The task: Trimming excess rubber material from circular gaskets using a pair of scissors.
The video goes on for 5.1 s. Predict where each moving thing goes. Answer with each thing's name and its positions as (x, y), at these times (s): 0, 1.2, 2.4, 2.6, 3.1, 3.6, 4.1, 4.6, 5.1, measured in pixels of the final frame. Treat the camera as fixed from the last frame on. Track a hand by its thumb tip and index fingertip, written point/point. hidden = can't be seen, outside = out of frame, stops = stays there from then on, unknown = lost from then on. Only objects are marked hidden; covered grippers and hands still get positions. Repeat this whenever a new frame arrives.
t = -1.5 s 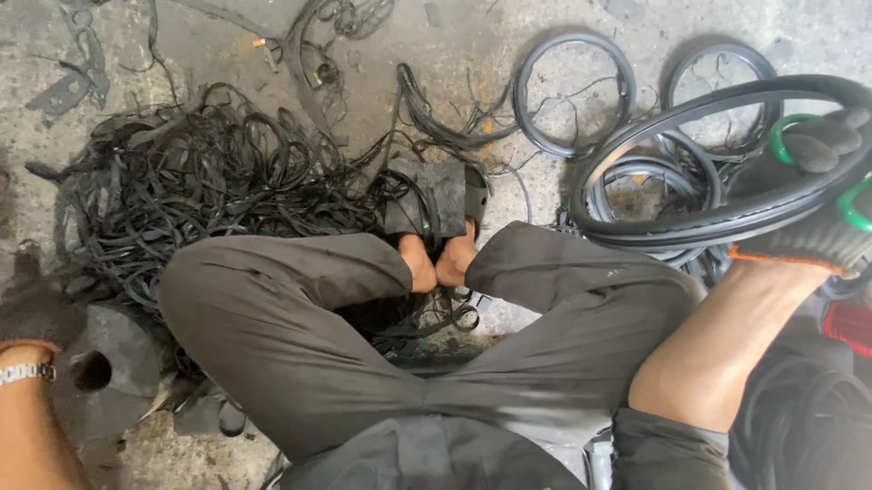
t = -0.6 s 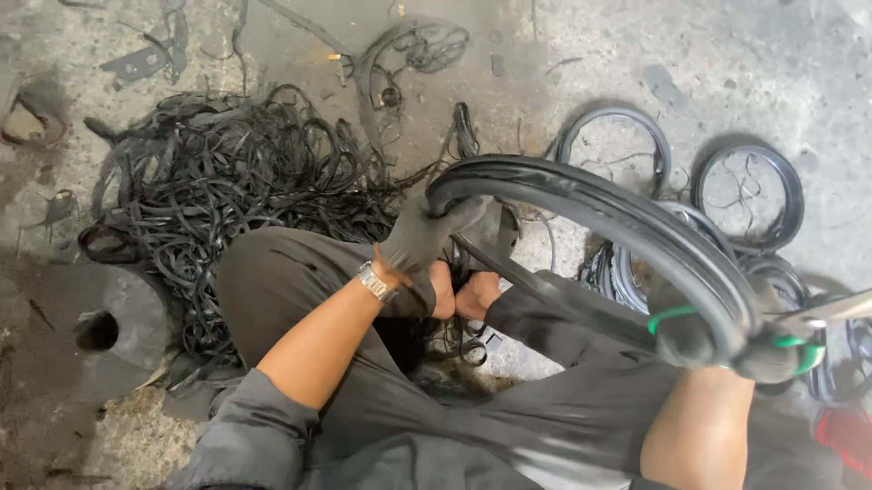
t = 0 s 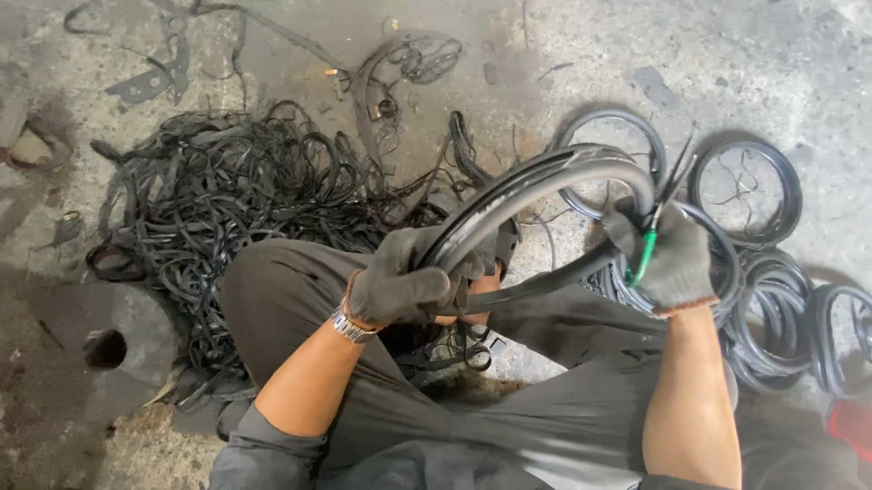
large black rubber gasket: (534, 229) (463, 241) (404, 252) (404, 250) (419, 250) (427, 252) (428, 249) (418, 238) (422, 243)
green-handled scissors: (654, 220) (550, 256) (517, 355) (503, 349) (496, 333) (503, 331) (518, 329) (504, 331) (494, 319)
left hand: (444, 285)/(465, 262) (405, 215)/(464, 206) (378, 224)/(428, 204) (382, 225)/(431, 207) (406, 277)/(443, 265) (392, 321)/(425, 312) (391, 324)/(422, 316) (412, 235)/(449, 224) (415, 232)/(451, 224)
right hand: (608, 223)/(627, 219) (482, 301)/(487, 274) (511, 386)/(540, 342) (499, 382)/(524, 339) (486, 368)/(517, 330) (494, 363)/(524, 324) (515, 363)/(535, 324) (501, 370)/(525, 330) (487, 354)/(514, 318)

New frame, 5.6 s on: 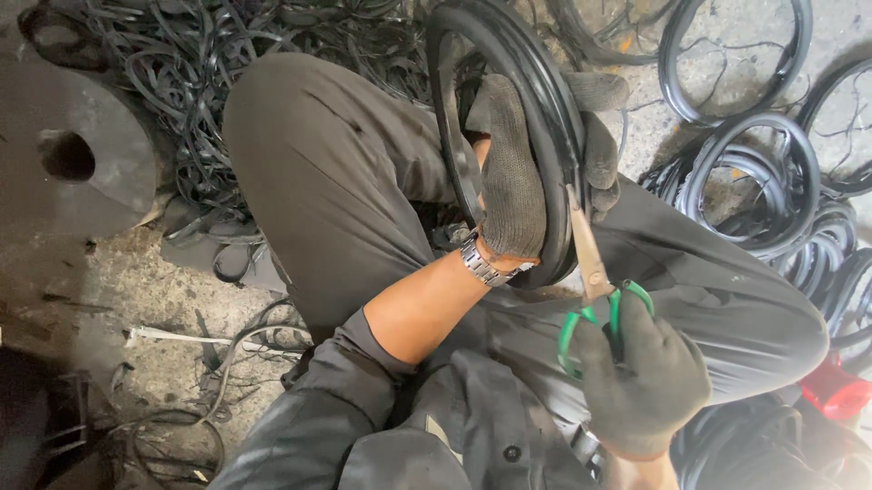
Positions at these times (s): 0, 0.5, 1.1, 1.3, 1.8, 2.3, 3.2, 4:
large black rubber gasket: (508, 142) (514, 146) (513, 139) (516, 142) (531, 162) (510, 145) (504, 142) (501, 145)
green-handled scissors: (595, 282) (596, 297) (587, 292) (616, 288) (598, 288) (599, 319) (577, 300) (584, 295)
left hand: (491, 204)/(555, 195) (504, 176)/(598, 175) (506, 136)/(563, 135) (504, 138)/(573, 140) (474, 109)/(601, 94) (446, 93)/(588, 71) (462, 81)/(555, 43) (437, 218)/(487, 195)
right hand: (581, 325)/(623, 293) (585, 330)/(626, 298) (568, 325)/(614, 297) (600, 323)/(615, 290) (565, 306)/(597, 269) (593, 344)/(614, 315) (563, 331)/(595, 312) (577, 330)/(609, 298)

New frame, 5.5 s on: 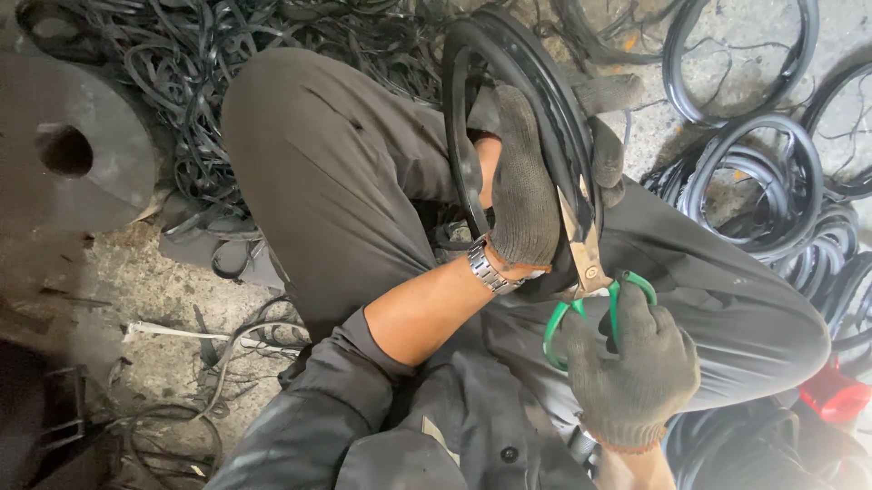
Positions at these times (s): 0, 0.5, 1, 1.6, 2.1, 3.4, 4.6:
large black rubber gasket: (522, 152) (519, 152) (526, 150) (520, 145) (523, 150) (504, 146) (512, 145)
green-handled scissors: (590, 275) (597, 279) (712, 284) (584, 296) (613, 292) (577, 322) (581, 287)
left hand: (498, 193)/(583, 186) (480, 202)/(573, 200) (531, 178)/(573, 174) (512, 144)/(562, 144) (510, 126)/(575, 136) (443, 86)/(586, 60) (506, 161)/(561, 173)
right hand: (568, 317)/(617, 290) (579, 324)/(627, 288) (649, 302)/(661, 291) (564, 331)/(603, 297) (594, 321)/(617, 290) (556, 350)/(606, 327) (559, 322)/(606, 287)

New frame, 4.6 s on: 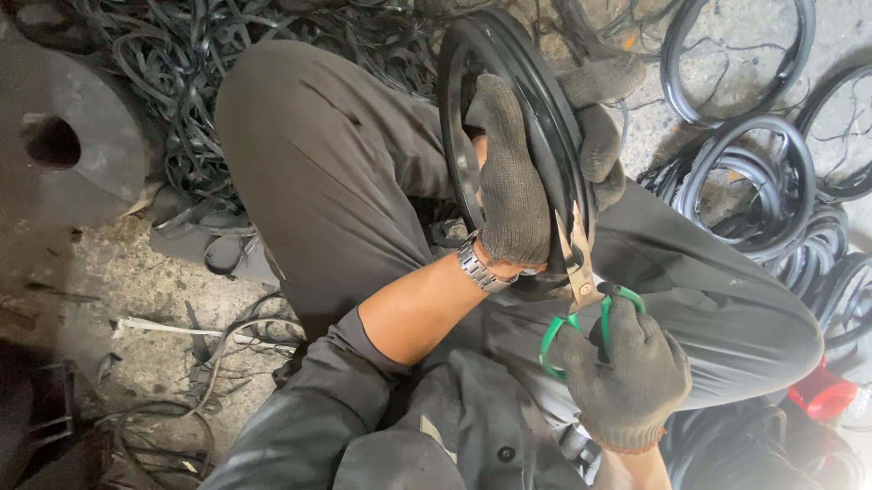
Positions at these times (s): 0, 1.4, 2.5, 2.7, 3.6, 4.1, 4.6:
large black rubber gasket: (516, 147) (518, 146) (525, 165) (524, 162) (519, 155) stops
green-handled scissors: (585, 290) (611, 305) (580, 297) (582, 296) (594, 306) (583, 297) (588, 297)
left hand: (510, 162)/(565, 175) (491, 153)/(620, 97) (506, 100)/(589, 125) (504, 102)/(587, 128) (442, 203)/(490, 223) (435, 218)/(483, 240) (488, 123)/(558, 165)
right hand: (561, 325)/(610, 290) (599, 335)/(633, 306) (558, 333)/(599, 299) (561, 330)/(605, 294) (577, 340)/(622, 310) (563, 327)/(605, 295) (575, 333)/(619, 298)

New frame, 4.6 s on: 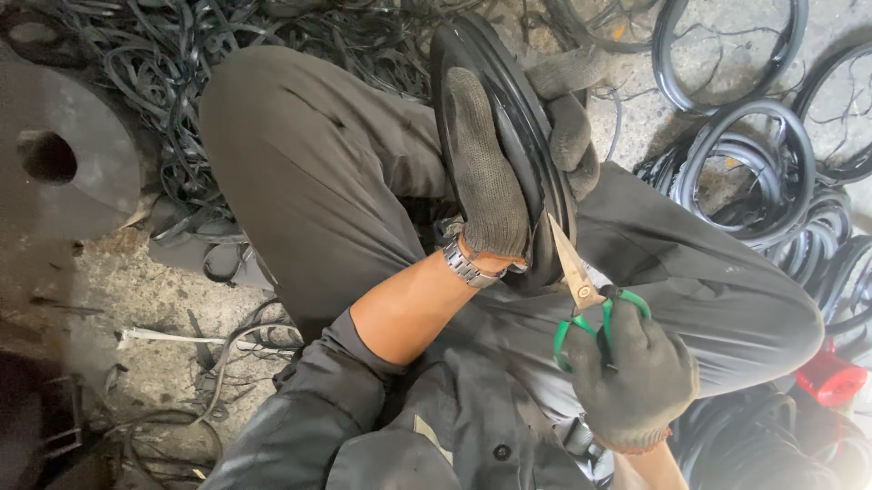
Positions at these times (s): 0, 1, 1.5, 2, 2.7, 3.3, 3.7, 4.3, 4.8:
large black rubber gasket: (504, 150) (512, 153) (512, 153) (507, 149) (501, 147) (516, 146) (524, 146) stops
green-handled scissors: (583, 293) (593, 289) (588, 281) (589, 274) (596, 274) (595, 262) (603, 264) (599, 261) (605, 266)
left hand: (474, 120)/(547, 160) (498, 123)/(543, 131) (524, 171)/(566, 167) (470, 192)/(592, 188) (461, 191)/(623, 135) (514, 191)/(577, 186) (553, 186)/(574, 185) (529, 179)/(611, 199) (551, 184)/(615, 185)
right hand: (571, 330)/(614, 293) (579, 323)/(622, 285) (576, 317)/(620, 289) (569, 314)/(621, 276) (578, 319)/(626, 283) (569, 305)/(622, 279) (586, 312)/(636, 271) (571, 306)/(624, 274) (581, 312)/(631, 281)

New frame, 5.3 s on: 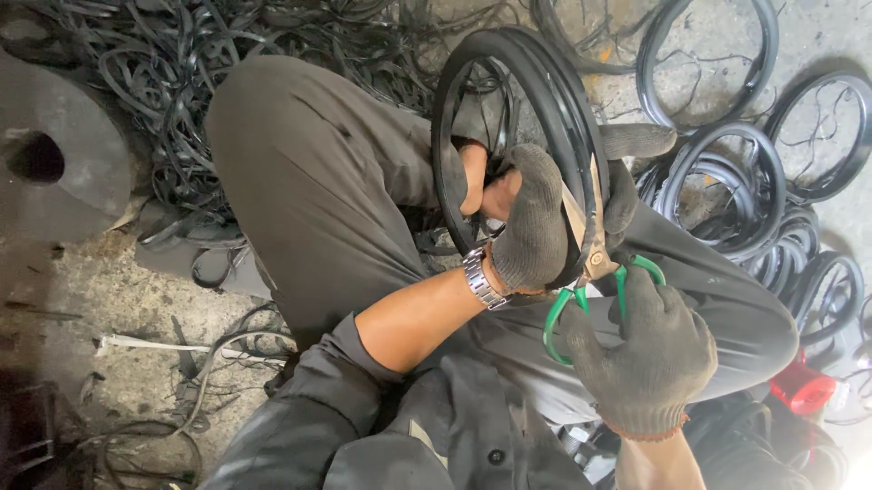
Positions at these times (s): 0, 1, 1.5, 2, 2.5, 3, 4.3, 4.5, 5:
large black rubber gasket: (519, 161) (520, 155) (515, 159) (519, 163) (562, 161) (577, 141) (561, 148) stops
green-handled scissors: (595, 260) (598, 267) (609, 270) (678, 288) (659, 234) (682, 278) (620, 291) (621, 284) (619, 271)
left hand: (559, 188)/(593, 184) (553, 207)/(582, 200) (561, 193)/(581, 203) (546, 192)/(588, 193) (551, 144)/(603, 136) (602, 186)/(612, 159) (591, 189)/(599, 164) (588, 193)/(590, 165) (588, 194)/(590, 164)
right hand: (564, 307)/(615, 300) (570, 315)/(619, 294) (592, 315)/(637, 305) (649, 322)/(664, 298) (614, 275)/(635, 240) (673, 306)/(676, 288) (599, 319)/(646, 301) (599, 315)/(647, 292) (594, 304)/(640, 288)

